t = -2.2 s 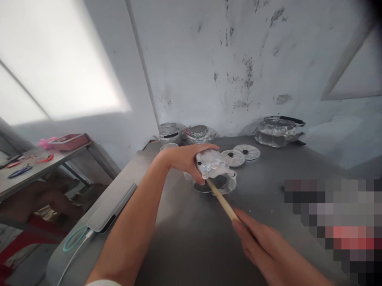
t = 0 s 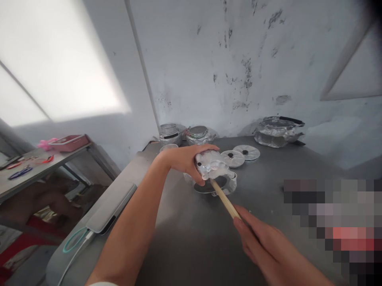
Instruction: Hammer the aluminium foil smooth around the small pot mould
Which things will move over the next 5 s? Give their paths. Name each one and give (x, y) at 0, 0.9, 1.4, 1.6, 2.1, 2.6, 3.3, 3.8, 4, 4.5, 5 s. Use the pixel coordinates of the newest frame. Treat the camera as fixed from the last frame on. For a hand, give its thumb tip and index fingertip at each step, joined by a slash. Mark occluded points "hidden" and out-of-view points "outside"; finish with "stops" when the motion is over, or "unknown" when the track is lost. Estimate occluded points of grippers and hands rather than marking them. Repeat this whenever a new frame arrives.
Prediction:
left hand: (205, 186)/(224, 149) (205, 185)/(223, 150) (206, 186)/(223, 149) (206, 185)/(224, 150) (206, 186)/(224, 149) (206, 186)/(224, 150) (202, 187)/(220, 149) (198, 180)/(217, 150) (205, 172)/(219, 152) (215, 158)/(221, 152) (216, 146)/(221, 154)
right hand: (237, 222)/(226, 220) (235, 221)/(225, 217) (232, 221)/(224, 220) (235, 227)/(227, 224) (233, 225)/(225, 224) (236, 220)/(226, 219) (235, 210)/(237, 236) (231, 212)/(234, 235) (230, 211)/(231, 234) (231, 212)/(231, 235) (227, 225)/(230, 239)

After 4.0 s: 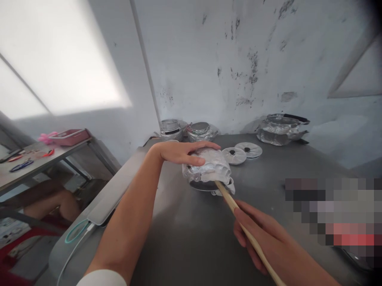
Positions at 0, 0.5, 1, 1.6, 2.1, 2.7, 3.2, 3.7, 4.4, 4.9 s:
small dented aluminium teapot: (208, 169) (210, 168) (211, 169) (209, 169) (206, 167) (191, 158) (201, 162) (212, 171) (206, 164) (205, 165)
wooden-handled hammer: (238, 214) (237, 212) (234, 212) (235, 215) (233, 211) (240, 200) (254, 197) (275, 195) (267, 195) (261, 195)
left hand: (208, 167)/(221, 148) (218, 154)/(223, 148) (219, 142)/(224, 150) (215, 161)/(226, 151) (206, 153)/(215, 147) (183, 137)/(187, 142) (203, 148)/(201, 140) (216, 163)/(226, 149) (219, 179)/(219, 144) (220, 182)/(221, 145)
right hand: (231, 207)/(231, 229) (232, 208)/(232, 230) (228, 220)/(231, 234) (229, 219)/(236, 238) (228, 219)/(230, 234) (238, 214)/(229, 209) (248, 207)/(240, 205) (268, 200)/(256, 184) (262, 200)/(249, 191) (257, 201)/(243, 189)

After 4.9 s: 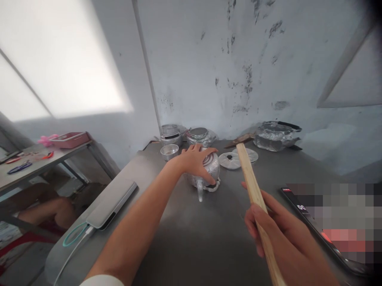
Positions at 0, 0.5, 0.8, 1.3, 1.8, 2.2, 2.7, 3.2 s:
small dented aluminium teapot: (203, 169) (203, 170) (199, 164) (192, 166) (192, 165) (190, 166) (195, 170) (200, 172)
wooden-handled hammer: (255, 198) (253, 198) (257, 198) (257, 198) (256, 191) (242, 201) (235, 210) (234, 208)
left hand: (217, 186)/(218, 151) (218, 185)/(221, 150) (201, 163)/(209, 143) (197, 150)/(201, 143) (203, 167)/(196, 143) (207, 162)/(193, 144) (220, 179)/(209, 146) (227, 186)/(218, 151)
right hand: (251, 203)/(239, 192) (248, 203)/(238, 194) (251, 200)/(241, 192) (250, 201)/(245, 208) (252, 203)/(244, 202) (243, 213)/(255, 228) (235, 219)/(237, 228) (232, 213)/(221, 204)

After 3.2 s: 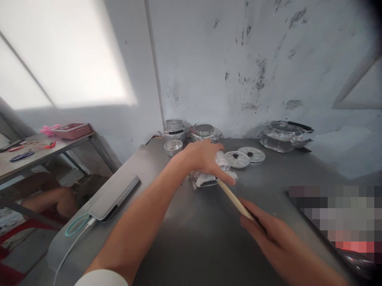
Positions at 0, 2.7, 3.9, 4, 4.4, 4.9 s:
wooden-handled hammer: (242, 209) (256, 197) (249, 198) stops
left hand: (236, 186)/(226, 149) (236, 176)/(226, 151) (232, 170)/(223, 151) stops
right hand: (240, 214)/(228, 203) (262, 206)/(272, 215) (255, 209)/(262, 214) (255, 209)/(261, 215) stops

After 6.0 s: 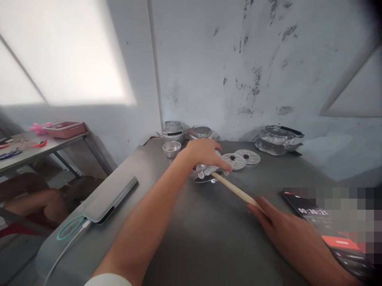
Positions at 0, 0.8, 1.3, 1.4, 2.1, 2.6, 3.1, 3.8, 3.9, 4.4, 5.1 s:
wooden-handled hammer: (247, 198) (245, 199) (244, 199) (247, 198) (243, 200) (243, 201) (236, 207) (236, 212) stops
right hand: (251, 209)/(257, 213) (251, 210)/(256, 214) (250, 210)/(257, 215) (251, 208)/(255, 212) (251, 212)/(255, 217) (250, 213)/(254, 214) (241, 213)/(239, 219) (243, 222)/(240, 226) (243, 222)/(239, 228) (242, 216)/(237, 224) (243, 221)/(238, 229)

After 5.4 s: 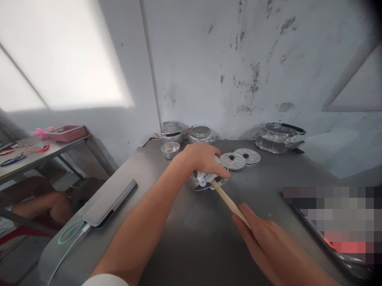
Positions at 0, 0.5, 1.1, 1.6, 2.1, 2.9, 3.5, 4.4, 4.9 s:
wooden-handled hammer: (236, 211) (237, 210) (233, 214) (234, 213) (233, 213) (230, 217) (229, 218) (235, 214) (234, 216)
right hand: (240, 219)/(235, 227) (240, 219)/(233, 224) (241, 223)/(237, 230) (239, 223)/(235, 227) (238, 223)/(235, 228) (225, 221)/(231, 238) (230, 219)/(228, 240) (231, 208)/(229, 228) (230, 209)/(228, 229)

